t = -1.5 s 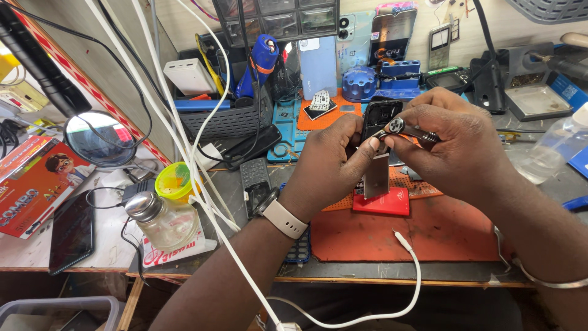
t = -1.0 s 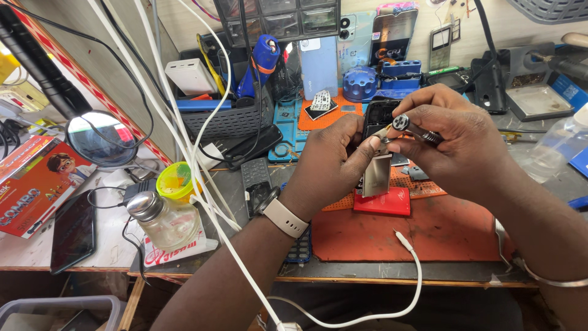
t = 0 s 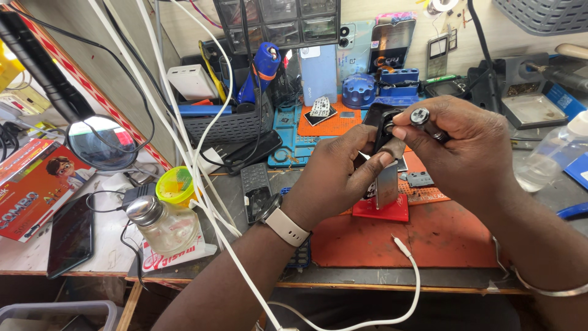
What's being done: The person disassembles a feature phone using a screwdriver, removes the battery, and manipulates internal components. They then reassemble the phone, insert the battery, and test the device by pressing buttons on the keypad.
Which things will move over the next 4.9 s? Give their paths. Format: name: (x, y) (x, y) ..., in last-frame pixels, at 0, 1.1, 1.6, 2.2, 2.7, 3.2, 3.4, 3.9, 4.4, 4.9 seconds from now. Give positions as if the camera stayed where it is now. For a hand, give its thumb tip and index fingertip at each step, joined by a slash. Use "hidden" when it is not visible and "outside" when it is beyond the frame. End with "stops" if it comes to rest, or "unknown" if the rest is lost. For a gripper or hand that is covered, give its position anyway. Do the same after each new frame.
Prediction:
opened black feature phone: (389, 160) (397, 167) (385, 161) (382, 160) (382, 150) (383, 147) (385, 147) (388, 146) stops
silver precision screwdriver: (431, 127) (441, 115) (438, 109) (436, 132) (434, 135) (423, 141) (421, 139) (430, 129) stops
left hand: (391, 157)/(384, 138) (396, 164)/(398, 144) (374, 142)/(383, 147) (379, 142)/(378, 132) (377, 142)/(377, 130) (380, 142)/(375, 132) (382, 145)/(375, 135) (390, 150)/(383, 134) stops
right hand: (399, 130)/(401, 121) (408, 140)/(409, 133) (417, 118)/(411, 118) (409, 144)/(415, 128) (409, 140)/(416, 121) (393, 145)/(401, 141) (394, 141)/(400, 145) (400, 137)/(406, 129) (404, 134)/(410, 133) (402, 132)/(409, 127)

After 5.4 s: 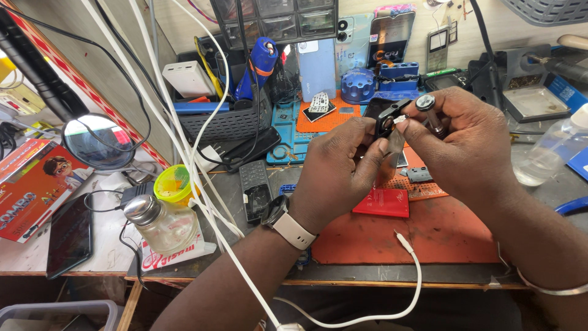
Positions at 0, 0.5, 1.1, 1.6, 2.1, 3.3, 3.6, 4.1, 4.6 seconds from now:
left hand: (384, 145)/(378, 130) (386, 144)/(380, 131) (390, 146)/(382, 131) (387, 142)/(385, 128) (383, 147)/(383, 137) (390, 154)/(375, 116) (385, 152)/(380, 121) (385, 153)/(383, 128) (389, 153)/(388, 131)
right hand: (405, 122)/(410, 117) (403, 126)/(409, 122) (406, 125)/(411, 123) (408, 124)/(413, 124) (405, 125)/(412, 130) (406, 126)/(414, 127) (404, 125)/(415, 121) (406, 127)/(413, 128) (406, 123)/(417, 117)

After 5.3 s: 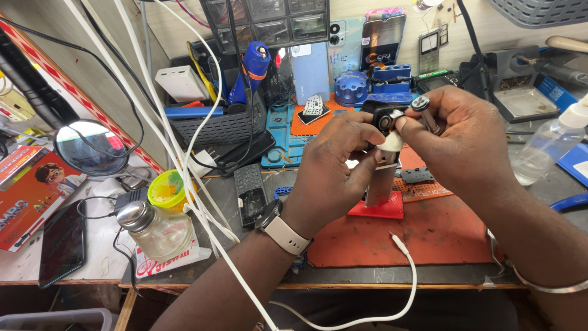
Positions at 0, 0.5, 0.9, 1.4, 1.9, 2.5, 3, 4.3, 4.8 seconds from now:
silver precision screwdriver: (429, 118) (426, 121) (428, 123) (439, 113) (421, 117) (427, 133) (430, 121) (438, 138) (436, 136)
right hand: (403, 124)/(410, 121) (396, 130)/(405, 112) (398, 122)/(407, 116) (396, 123)/(407, 114) (398, 124)/(394, 115) (395, 131)/(402, 110) (398, 125)/(406, 104) (406, 122)/(416, 116) (404, 123)/(414, 116)

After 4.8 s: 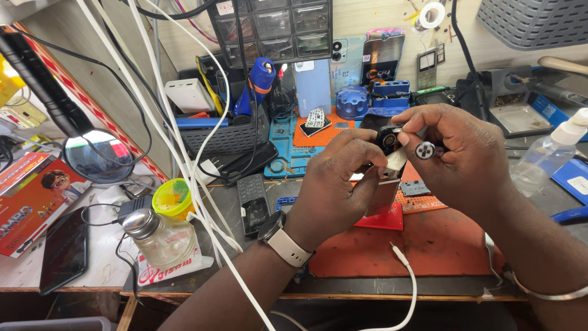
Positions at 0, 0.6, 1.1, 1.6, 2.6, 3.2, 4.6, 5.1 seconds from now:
opened black feature phone: (387, 170) (390, 174) (385, 170) (379, 165) (361, 165) (360, 170) stops
silver precision screwdriver: (434, 150) (442, 132) (441, 134) (424, 129) (439, 134) (423, 140) (423, 136) (416, 134)
left hand: (378, 173)/(380, 164) (380, 176)/(382, 167) (374, 166)/(372, 154) (374, 165)/(369, 157) (353, 148)/(356, 120) (351, 147)/(355, 123) (354, 152)/(365, 125) (360, 156)/(364, 122)
right hand: (403, 137)/(412, 130) (405, 139)/(400, 128) (405, 135)/(401, 116) (398, 141)/(389, 136) (437, 127)/(415, 135) (404, 141)/(393, 137) (405, 140)/(393, 137) (418, 130)/(400, 130)

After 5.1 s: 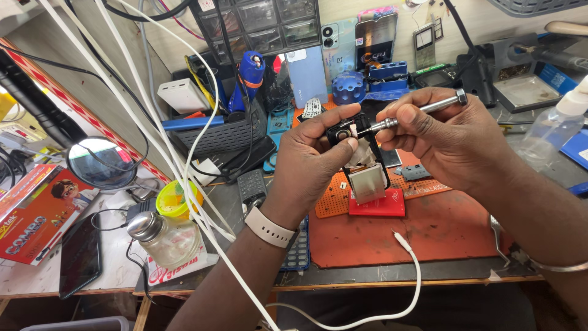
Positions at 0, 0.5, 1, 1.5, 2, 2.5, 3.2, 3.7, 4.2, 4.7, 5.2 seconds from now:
opened black feature phone: (359, 158) (358, 158) (358, 159) (357, 158) (360, 159) (359, 156) (359, 155) (365, 159) (370, 160) (371, 157) (376, 156)
silver precision screwdriver: (410, 115) (411, 115) (413, 117) (411, 129) (412, 129) (414, 120) (409, 143) (413, 113) (400, 122) (392, 131) (401, 127)
left hand: (354, 143)/(356, 107) (352, 142)/(353, 109) (354, 141)/(353, 111) (353, 139)/(350, 107) (355, 139)/(352, 107) (355, 139)/(353, 106) (353, 136)/(351, 104) (358, 139)/(362, 112) (365, 145)/(368, 114) (362, 139)/(367, 107) (371, 145)/(377, 106)
right hand: (412, 111)/(394, 113) (413, 114)/(392, 114) (399, 129)/(387, 117) (384, 145)/(382, 129) (383, 145)/(381, 131) (393, 136)/(387, 124) (377, 146)/(376, 132) (389, 120)/(392, 129) (377, 141)/(388, 141) (376, 136)/(382, 122) (382, 134)/(387, 120)

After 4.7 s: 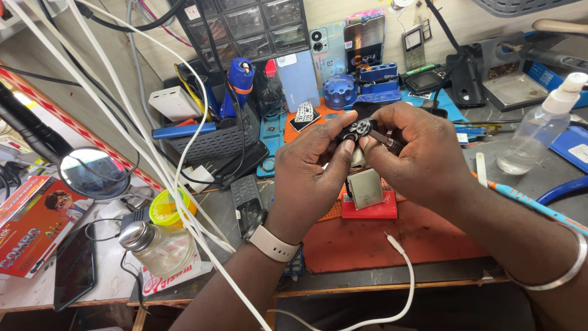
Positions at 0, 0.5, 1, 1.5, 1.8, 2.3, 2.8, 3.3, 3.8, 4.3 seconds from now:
silver precision screwdriver: (380, 137) (389, 132) (395, 137) (403, 133) (405, 128) (396, 137) (398, 139) (399, 137) (394, 138) (401, 151)
left hand: (350, 145)/(354, 114) (358, 152)/(362, 113) (354, 150)/(357, 109) (358, 153)/(353, 112) (357, 155)/(356, 115) (357, 156)/(354, 114) (359, 158)/(357, 115) (356, 157)/(354, 113) (354, 155)/(352, 115) (338, 145)/(338, 110)
right hand: (364, 142)/(370, 127) (371, 140)/(375, 126) (371, 136)/(379, 119) (369, 134)/(372, 126) (373, 134)/(375, 133) (370, 137)/(371, 128) (370, 137)/(372, 133) (372, 135)/(375, 129) (372, 136)/(373, 129) (375, 149)/(365, 124)

